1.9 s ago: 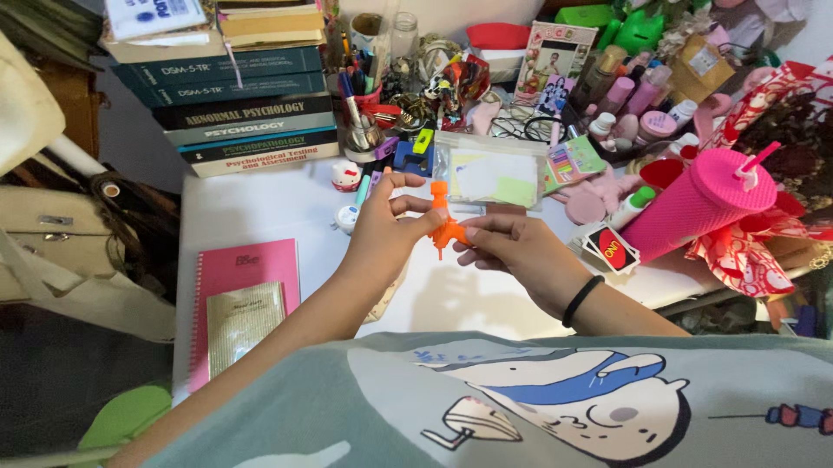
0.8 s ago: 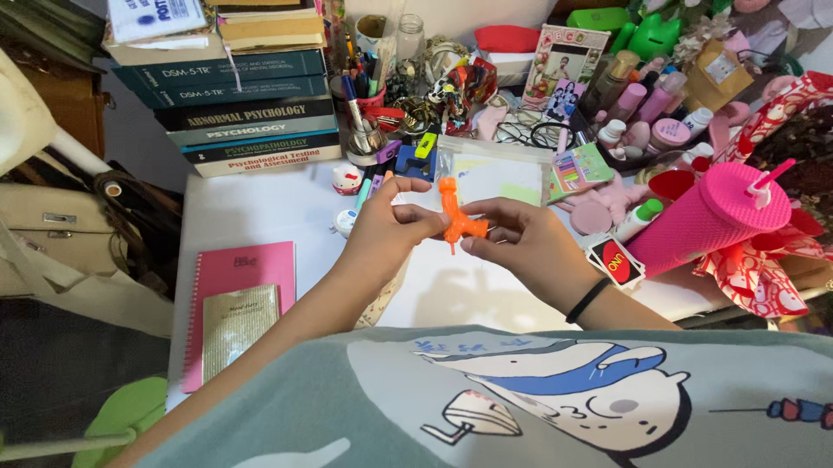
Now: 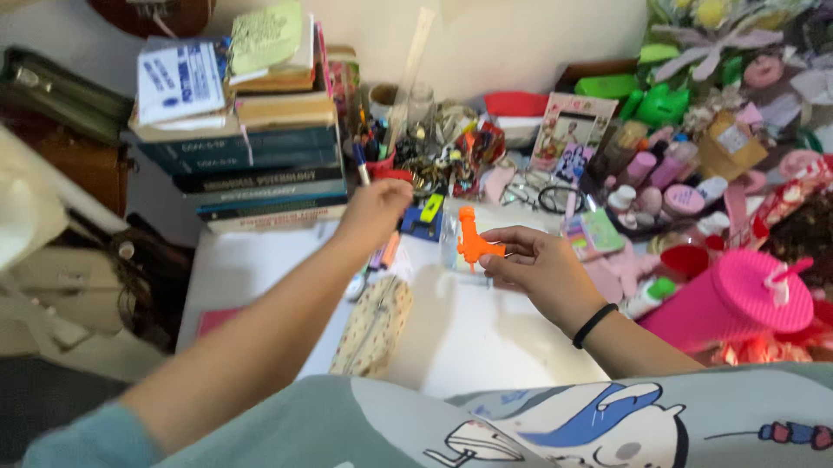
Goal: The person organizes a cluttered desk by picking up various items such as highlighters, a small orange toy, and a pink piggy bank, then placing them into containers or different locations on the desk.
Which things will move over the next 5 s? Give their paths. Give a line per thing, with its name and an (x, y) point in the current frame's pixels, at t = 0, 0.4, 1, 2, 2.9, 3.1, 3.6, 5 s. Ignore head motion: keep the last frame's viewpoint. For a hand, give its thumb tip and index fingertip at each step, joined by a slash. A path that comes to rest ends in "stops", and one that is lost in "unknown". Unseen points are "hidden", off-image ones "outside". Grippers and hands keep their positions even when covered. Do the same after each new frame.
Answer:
small orange toy: (474, 243) (508, 188) (513, 188) (501, 225) (500, 324) (503, 350) (518, 366) (506, 336)
cylindrical coin bank tin: (384, 101) (384, 101) (379, 100) (391, 98) (461, 209) (452, 325) (454, 355) (448, 351)
left hand: (409, 196)/(410, 193) (401, 112)/(392, 103) (372, 91)/(354, 96) (365, 88)/(368, 84) (428, 172)/(433, 154) (443, 287)/(450, 277) (446, 300)/(450, 295) (465, 349)/(447, 357)
right hand: (487, 260)/(483, 242) (523, 204)/(518, 186) (525, 202)/(521, 190) (514, 237)/(510, 227) (513, 339)/(510, 322) (512, 364)/(512, 348) (530, 382)/(528, 367) (519, 348)/(511, 339)

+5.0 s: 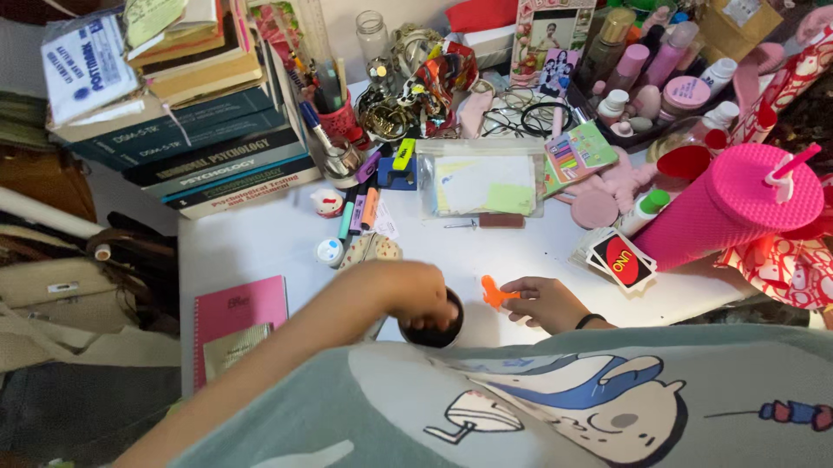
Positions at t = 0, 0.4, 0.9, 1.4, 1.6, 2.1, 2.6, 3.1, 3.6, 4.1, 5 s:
cylindrical coin bank tin: (431, 320) (430, 308) (430, 308) (430, 308) (430, 308) (430, 308) (430, 308) (430, 308) (430, 308) (449, 314) (449, 326)
pink slotted lid: hidden hidden hidden hidden hidden hidden hidden (453, 117) (421, 143) (441, 287) (443, 325)
left hand: (442, 320)/(427, 328) (437, 254)/(439, 259) (428, 243)/(423, 236) (435, 191)/(414, 185) (437, 187)/(425, 184) (459, 150)/(464, 141) (450, 152)/(452, 152) (453, 136)/(452, 133) (418, 164)/(415, 136) (444, 331)/(450, 321) (454, 356)/(428, 287)
right hand: (506, 306)/(500, 296) (513, 298)/(507, 285) (530, 308)/(521, 303) (553, 237)/(541, 234) (558, 229)/(544, 230) (551, 221)/(541, 221) (563, 217)/(553, 215) (563, 223)/(551, 221) (529, 220)/(515, 223) (466, 270)/(456, 266) (444, 301)/(445, 287)

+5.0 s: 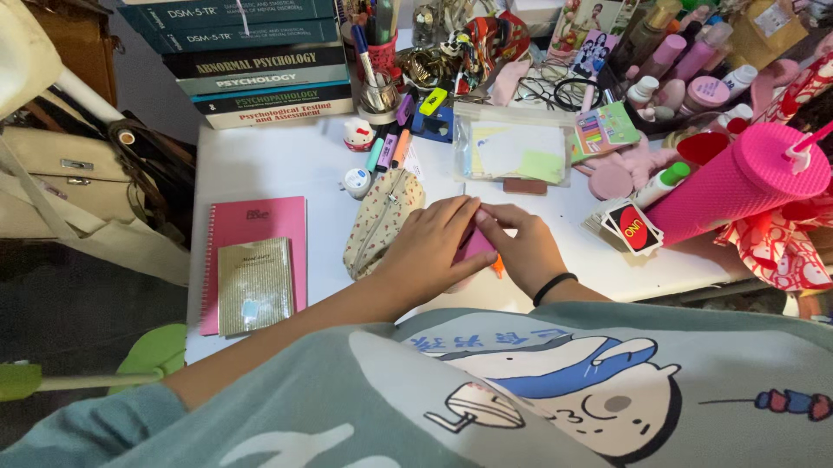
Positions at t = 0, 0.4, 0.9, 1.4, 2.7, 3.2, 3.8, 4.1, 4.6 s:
cylindrical coin bank tin: (466, 260) hidden hidden hidden (439, 261) (471, 251) (488, 239) (487, 231) (487, 218)
pink slotted lid: (478, 238) (488, 236) (493, 235) hidden (442, 239) (484, 226) (506, 206) (504, 201) (512, 179)
pink spiral notebook: (255, 254) (255, 254) (255, 254) (255, 254) (251, 268) (238, 234) stops
small gold notebook: (255, 286) (255, 286) (255, 286) (255, 286) (243, 298) (248, 289) stops
left hand: (490, 259)/(472, 199) (487, 241)/(481, 204) (491, 239)/(486, 212) (488, 240)/(487, 215) (269, 300)/(199, 320) (364, 194)/(360, 180) (422, 169)/(376, 150) (411, 169)/(376, 150) (420, 170)/(404, 148)
right hand: (481, 217)/(479, 210) (495, 204)/(462, 220) (490, 215)/(459, 232) (502, 216)/(470, 241) (433, 272)/(423, 215) (464, 260)/(465, 203) (498, 243)/(485, 188) (499, 235)/(482, 187) (497, 212)/(492, 161)

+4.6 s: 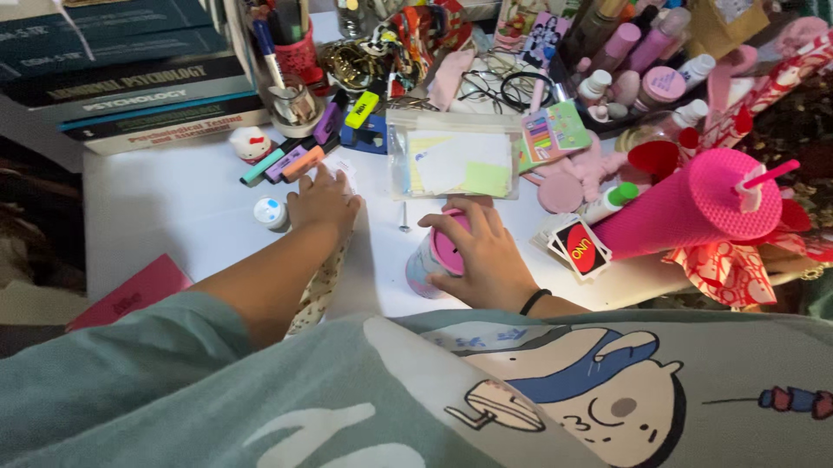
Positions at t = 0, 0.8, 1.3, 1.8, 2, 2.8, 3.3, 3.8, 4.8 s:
cylindrical coin bank tin: (431, 266) (440, 271) (437, 274) (442, 274) (442, 273) (431, 293) (414, 317) (416, 321) (476, 257)
pink slotted lid: (449, 244) (451, 259) (448, 259) (454, 261) (454, 260) (445, 271) (434, 284) (435, 292) (496, 230)
small white paper card: (338, 172) (338, 172) (338, 172) (364, 179) (366, 180) (251, 235) (135, 391) (140, 415) hidden
left hand: (357, 201)/(338, 172) (345, 176)/(293, 178) (340, 207)/(320, 174) (365, 198)/(314, 174) (367, 200)/(322, 172) (252, 230)/(216, 206) (151, 374)/(113, 356) (154, 393)/(112, 365) (322, 159)/(271, 135)
right hand: (433, 282)/(424, 224) (442, 297)/(419, 248) (438, 300)/(416, 247) (443, 301)/(422, 249) (442, 301)/(421, 251) (437, 300)/(421, 247) (427, 309)/(415, 251) (427, 314)/(415, 258) (477, 260)/(475, 202)

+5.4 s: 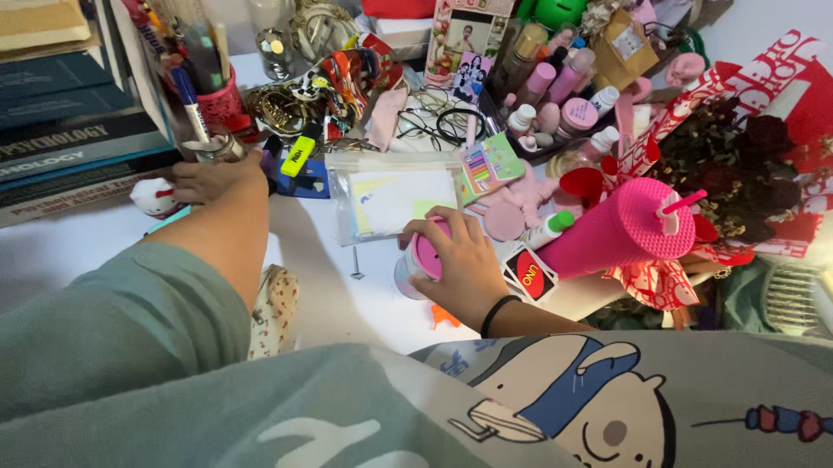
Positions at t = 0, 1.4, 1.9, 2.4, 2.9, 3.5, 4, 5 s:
cylindrical coin bank tin: (415, 269) (419, 269) (423, 274) (422, 278) (448, 259) stops
pink slotted lid: (431, 251) (430, 249) (436, 256) (436, 265) (452, 252) stops
small glass jar: (217, 153) (270, 252) (270, 259) (265, 264) (265, 264) (277, 244) (270, 253) (386, 322)
blue-capped white pen: (190, 104) (280, 208) (280, 215) (157, 185) (125, 315) (132, 303) stops
slim silver pen: hidden (244, 242) (245, 251) (214, 239) hidden hidden (124, 339) (124, 339)
beige tape roll: hidden (286, 272) (281, 280) (258, 281) stops
small round white and blue gadget: (189, 292) (189, 292) (189, 292) (189, 292) (189, 292) (190, 309) (183, 323) (159, 335)
left hand: (262, 151)/(182, 172) (292, 273)/(258, 240) (290, 253)/(245, 218) (182, 174)/(205, 188) (145, 294)/(143, 303) (211, 320)/(180, 292) (218, 325)/(188, 290) (245, 370)/(249, 338)
right hand: (418, 284)/(407, 238) (416, 289)/(408, 236) (420, 298)/(413, 244) (418, 308)/(411, 255) (352, 308)/(342, 269) (276, 262)/(277, 231) (282, 250)/(283, 246) (384, 348)/(381, 328)

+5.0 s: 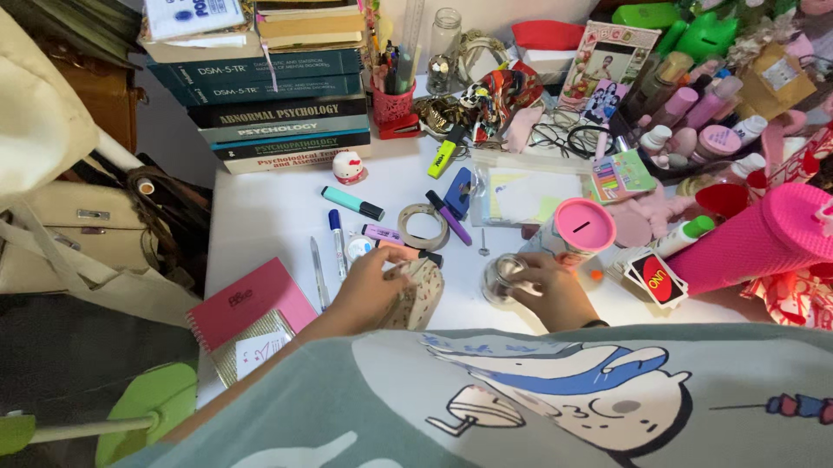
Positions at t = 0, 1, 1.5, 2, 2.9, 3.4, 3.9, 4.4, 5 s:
lavender highlighter: (383, 234) (413, 247) (440, 219) (468, 190) (484, 201) (483, 218) (487, 197) (486, 174) (483, 168)
peach highlighter: (401, 251) (411, 259) (436, 245) (463, 229) (470, 250) (474, 259) (477, 240) (481, 223) (479, 225)
dark purple highlighter: (452, 221) (457, 218) (450, 223) (444, 228) (447, 222) (453, 238) (468, 259) stops
red pen holder with pens: (393, 103) (393, 103) (393, 103) (391, 103) (391, 125) (406, 190) (403, 203) stops
red stapler: (398, 127) (398, 127) (398, 127) (403, 135) (410, 146) (424, 213) (416, 222) stops
left hand: (406, 279)/(409, 260) (397, 251)/(397, 245) (461, 210)/(454, 174) (414, 132)/(413, 109) (411, 130)/(398, 121) (412, 206)/(413, 190) (416, 91)/(415, 81) (410, 94)/(403, 79) (381, 126)/(366, 108)
right hand: (511, 292)/(508, 277) (474, 221)/(465, 206) (452, 166)/(431, 185) (481, 169)/(464, 181) (491, 182)/(480, 198) (496, 196)/(482, 213) (496, 173)/(475, 195) (494, 148)/(473, 175) (490, 145)/(476, 168)

